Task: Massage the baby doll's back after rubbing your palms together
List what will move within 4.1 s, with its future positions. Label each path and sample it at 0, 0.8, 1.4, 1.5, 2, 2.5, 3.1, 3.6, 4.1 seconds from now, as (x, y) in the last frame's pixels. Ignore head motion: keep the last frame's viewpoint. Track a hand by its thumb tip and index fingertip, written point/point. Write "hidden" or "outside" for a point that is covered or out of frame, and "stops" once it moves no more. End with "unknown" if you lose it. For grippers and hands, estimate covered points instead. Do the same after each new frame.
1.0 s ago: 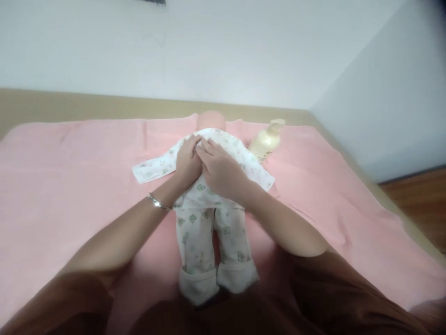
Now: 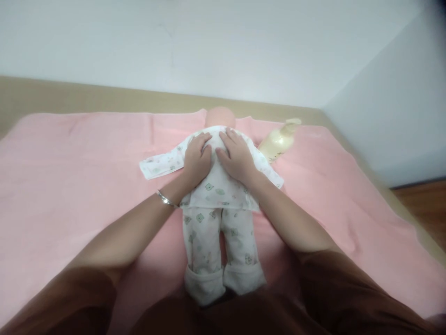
left hand: (206, 148)/(213, 138) (203, 147)/(207, 137) (204, 147)/(209, 137) (205, 147)/(209, 137) (209, 144)/(208, 134) (214, 148)/(214, 136) (216, 153)/(217, 141) (214, 148)/(212, 134) (219, 153)/(220, 138)
right hand: (217, 150)/(217, 135) (213, 159)/(207, 144) (213, 161)/(208, 144) (216, 155)/(213, 138) (216, 161)/(214, 143) (222, 155)/(229, 141) (220, 151)/(224, 135) (225, 151)/(221, 145) (224, 144)/(226, 135)

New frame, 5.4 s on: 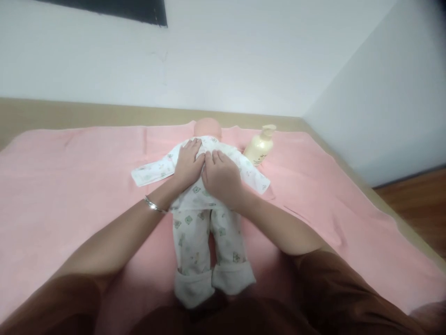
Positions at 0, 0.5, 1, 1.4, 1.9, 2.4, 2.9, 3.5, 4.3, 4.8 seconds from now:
left hand: (202, 155)/(200, 141) (204, 160)/(206, 149) (200, 152)/(200, 141) (206, 163)/(212, 151) (204, 160)/(203, 150) (205, 160)/(198, 144) (202, 155)/(200, 145) (202, 158)/(202, 147) (228, 112)/(235, 124) (246, 99)/(269, 122)
right hand: (204, 168)/(206, 154) (212, 154)/(215, 143) (210, 162)/(210, 165) (214, 152)/(212, 152) (216, 158)/(209, 153) (212, 154)/(207, 138) (213, 152)/(209, 140) (212, 154)/(212, 137) (270, 108)/(265, 101) (254, 116)/(249, 130)

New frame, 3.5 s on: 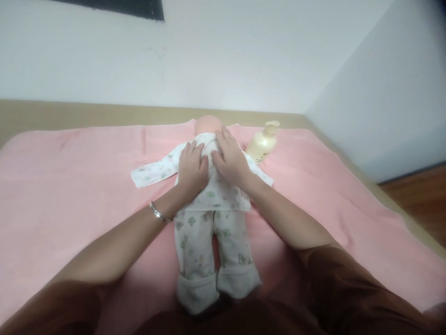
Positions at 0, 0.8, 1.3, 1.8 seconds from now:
left hand: (204, 157)/(203, 145) (230, 107)/(237, 120) (250, 93)/(273, 117) (207, 101)/(231, 116)
right hand: (213, 153)/(213, 135) (275, 102)/(269, 95) (257, 111)/(251, 126) (256, 110)/(253, 125)

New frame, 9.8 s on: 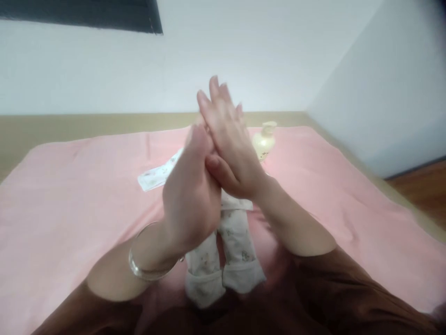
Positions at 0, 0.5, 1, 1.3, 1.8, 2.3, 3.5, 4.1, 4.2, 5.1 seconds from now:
baby doll in white patterned pajamas: (223, 197) (211, 192) stops
left hand: (182, 127)/(244, 115) (199, 144)/(206, 139) (202, 152)/(206, 143) (197, 152)/(204, 144) (198, 153)/(202, 144) (196, 153)/(200, 145) (203, 153)/(202, 146) (204, 153)/(205, 148) (207, 156)/(205, 149) (206, 154)/(207, 144)
right hand: (204, 145)/(192, 98) (209, 153)/(198, 141) (211, 153)/(216, 141) (206, 167)/(200, 152) (210, 156)/(212, 141) (202, 170)/(201, 153) (213, 151)/(213, 138) (213, 163)/(210, 156) (214, 157)/(212, 148) (215, 152)/(214, 143)

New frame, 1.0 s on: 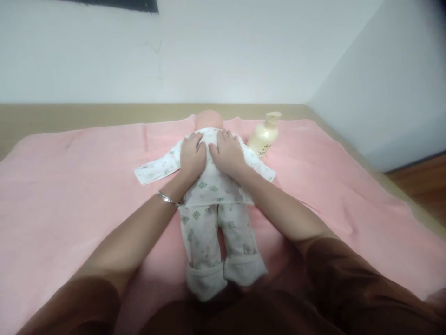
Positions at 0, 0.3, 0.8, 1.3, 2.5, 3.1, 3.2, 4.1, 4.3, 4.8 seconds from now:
right hand: (211, 145)/(216, 132) (206, 160)/(199, 144) (210, 149)/(212, 133) (202, 163)/(200, 145) (213, 143)/(213, 130) (214, 155)/(210, 148) (215, 149)/(212, 140) (215, 145)/(214, 135) (215, 144)/(214, 133) (208, 157)/(206, 143)

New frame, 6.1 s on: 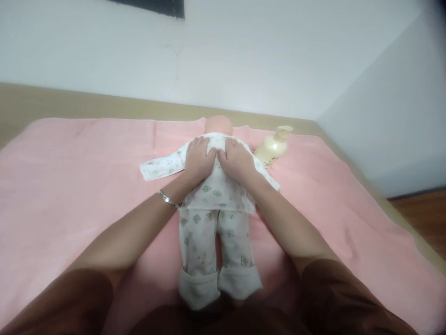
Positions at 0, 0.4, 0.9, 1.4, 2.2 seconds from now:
left hand: (211, 149)/(210, 140) (218, 157)/(220, 151) (212, 146)/(215, 149) (215, 151)/(220, 155) (211, 149)/(213, 140)
right hand: (220, 149)/(225, 144) (222, 148)/(224, 145) (220, 154)/(224, 155) (222, 147)/(226, 150) (219, 150)/(222, 139)

